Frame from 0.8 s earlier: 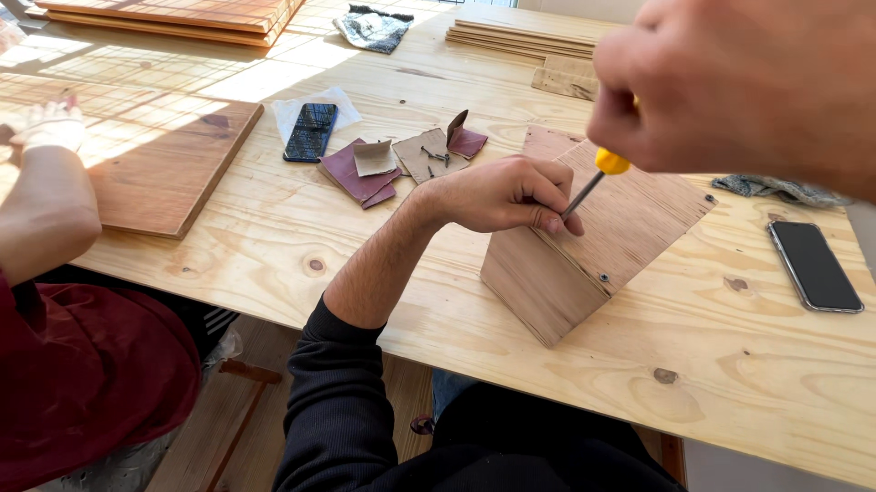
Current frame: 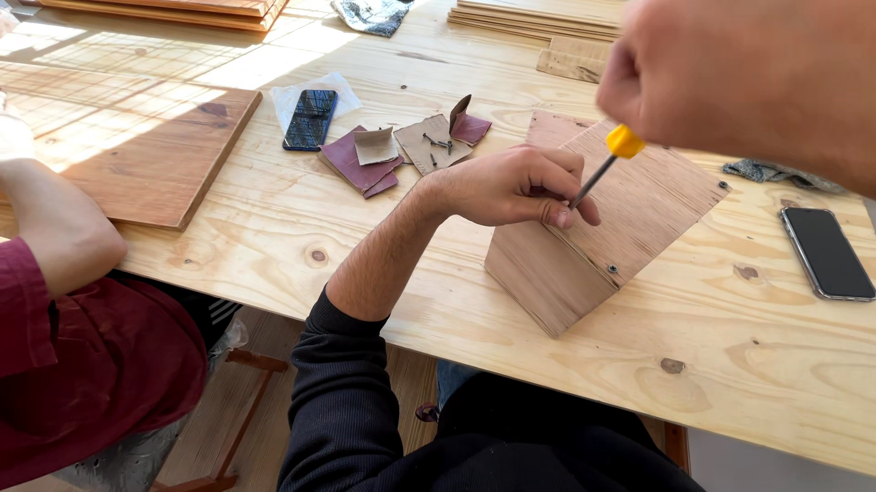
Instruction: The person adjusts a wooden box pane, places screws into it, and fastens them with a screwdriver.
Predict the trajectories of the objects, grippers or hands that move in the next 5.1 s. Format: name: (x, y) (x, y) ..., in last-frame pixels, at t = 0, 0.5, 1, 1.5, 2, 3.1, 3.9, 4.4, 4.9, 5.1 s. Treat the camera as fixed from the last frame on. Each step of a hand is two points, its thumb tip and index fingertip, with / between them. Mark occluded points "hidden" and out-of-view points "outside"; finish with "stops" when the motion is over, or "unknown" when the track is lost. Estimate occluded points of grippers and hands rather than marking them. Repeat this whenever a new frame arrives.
yellow-handled screwdriver: (626, 141) (631, 149) (619, 160) (655, 138) (610, 160) (621, 147) (633, 141) (607, 149) (614, 155) (630, 161)
left hand: (573, 220)/(595, 219) (577, 218)/(571, 231) (579, 217)/(573, 229) (579, 216)/(584, 228) (569, 224)/(586, 226) (574, 229)/(575, 237) (573, 224)/(589, 226) (572, 223)/(589, 226) (573, 222)/(584, 234) (572, 233)/(587, 233)
right hand: (675, 64)/(689, 67) (634, 127)/(716, 89) (627, 115)/(702, 75) (751, 67)/(677, 56) (602, 102)/(673, 101) (625, 101)/(698, 73) (696, 35)/(661, 4) (648, 79)/(673, 81) (612, 138)/(677, 110) (690, 83)/(641, 81)

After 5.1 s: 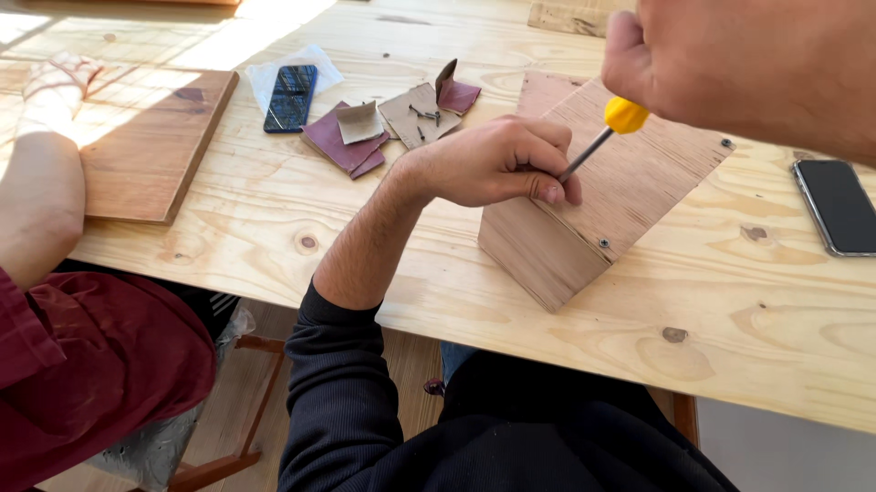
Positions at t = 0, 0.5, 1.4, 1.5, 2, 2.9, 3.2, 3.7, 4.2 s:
yellow-handled screwdriver: (626, 115) (607, 127) (579, 162) (582, 165) (586, 156) (593, 142) (602, 132) (602, 123) (862, 8)
left hand: (562, 199)/(580, 199) (569, 193)/(592, 193) (567, 197)/(587, 193) (565, 197)/(584, 193) (561, 191)/(580, 188) (564, 184)/(597, 183) (566, 177)/(594, 179) (573, 172)/(593, 183) (530, 152)/(560, 82)
right hand: (692, 19)/(636, 21) (641, 62)/(645, 52) (602, 105)/(654, 82) (593, 131)/(669, 93) (565, 103)/(644, 75) (580, 73)/(674, 62) (610, 60)/(623, 40) (600, 59)/(651, 38) (814, 88)/(845, 89)

